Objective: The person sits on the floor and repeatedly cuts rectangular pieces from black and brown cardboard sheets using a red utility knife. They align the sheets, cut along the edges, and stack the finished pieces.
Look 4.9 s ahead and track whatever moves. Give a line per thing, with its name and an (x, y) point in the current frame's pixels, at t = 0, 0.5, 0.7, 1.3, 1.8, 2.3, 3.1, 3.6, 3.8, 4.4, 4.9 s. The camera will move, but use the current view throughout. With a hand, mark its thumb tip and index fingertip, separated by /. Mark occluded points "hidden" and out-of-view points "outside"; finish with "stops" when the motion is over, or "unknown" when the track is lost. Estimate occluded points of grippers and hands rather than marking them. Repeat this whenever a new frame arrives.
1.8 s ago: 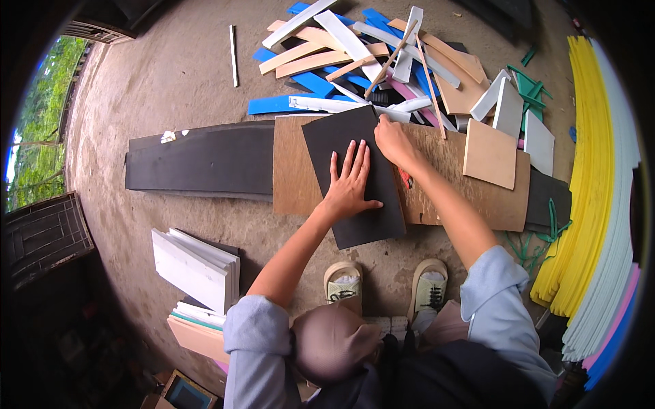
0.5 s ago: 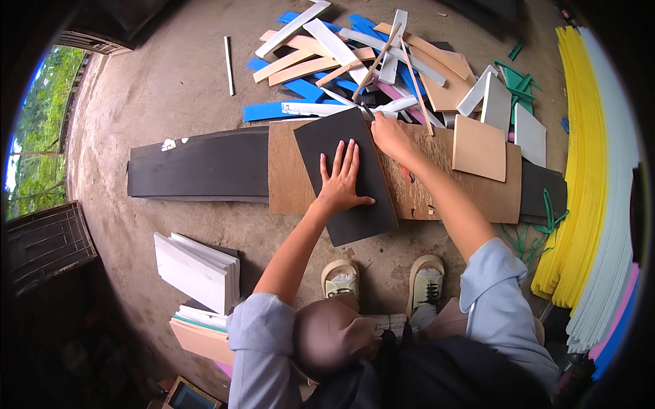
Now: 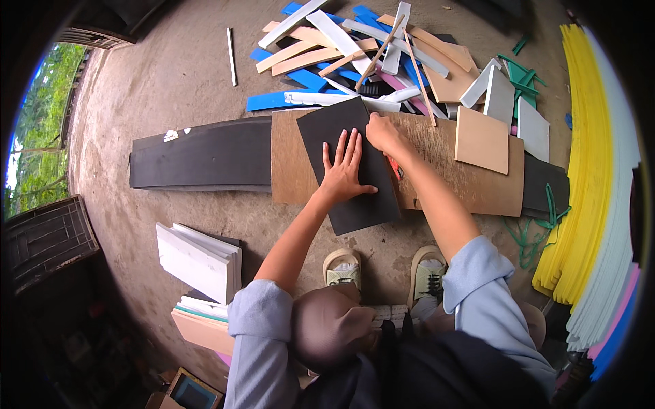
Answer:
black rectangular sheet: (349, 166) (345, 163) (349, 164) (342, 164) (316, 162) (286, 250) stops
tan rectangular sheet: hidden hidden hidden hidden (367, 160) (388, 170) (378, 208) (385, 211) (385, 211) stops
red utility knife: (393, 165) (409, 242) (414, 239) (394, 176) (398, 158) (473, 162) (462, 210) (447, 214) (445, 213) (446, 236) (442, 241)
left hand: (374, 192)/(357, 136) (371, 187)/(353, 132) (372, 188)/(355, 132) (372, 178)/(351, 132) (352, 159)/(324, 127) (340, 87)/(300, 44) (399, 159)/(399, 133) (405, 163)/(402, 147) (404, 163)/(400, 150) (407, 178)/(410, 159) (422, 163)/(413, 143)
right hand: (374, 124)/(378, 124) (406, 238)/(409, 235) (410, 237)/(414, 235) (385, 164)/(390, 164) (383, 154)/(390, 154) (448, 164)/(460, 159) (454, 187)/(458, 172) (436, 199)/(446, 187) (431, 200)/(443, 190) (427, 188)/(432, 177) (423, 193)/(429, 183)

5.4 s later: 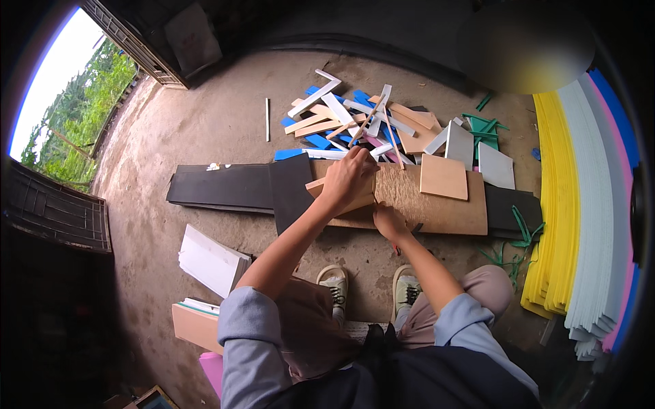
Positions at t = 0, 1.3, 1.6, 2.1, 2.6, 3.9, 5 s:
tan rectangular sheet: (350, 196) (356, 182) (341, 191) (332, 201) (298, 186) (196, 338) (200, 328)
red utility knife: (394, 245) (451, 179) (434, 176) (424, 166) (389, 171) hidden (377, 188)
left hand: (377, 168)/(366, 159) (324, 142)/(317, 138) (269, 146)/(270, 147) (273, 159)/(274, 156) (247, 196)/(247, 192) (225, 363)/(223, 363) (220, 345)/(216, 348)
right hand: (377, 207)/(383, 206) (437, 171)/(439, 171) (411, 180)/(414, 169) (406, 161)/(408, 162) (388, 177)/(390, 166) (216, 324)/(220, 321) (224, 310)/(216, 299)

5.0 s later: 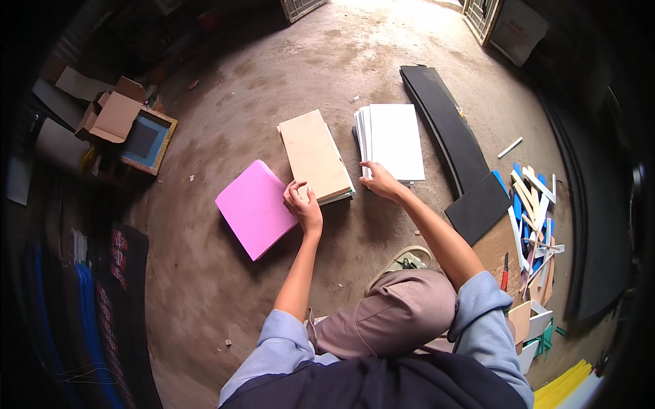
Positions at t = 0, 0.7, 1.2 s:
left hand: (313, 190)/(306, 185) (468, 255)/(474, 253) (460, 250)/(460, 249)
right hand: (362, 181)/(363, 166) (482, 256)/(478, 252) (491, 319)/(488, 315)

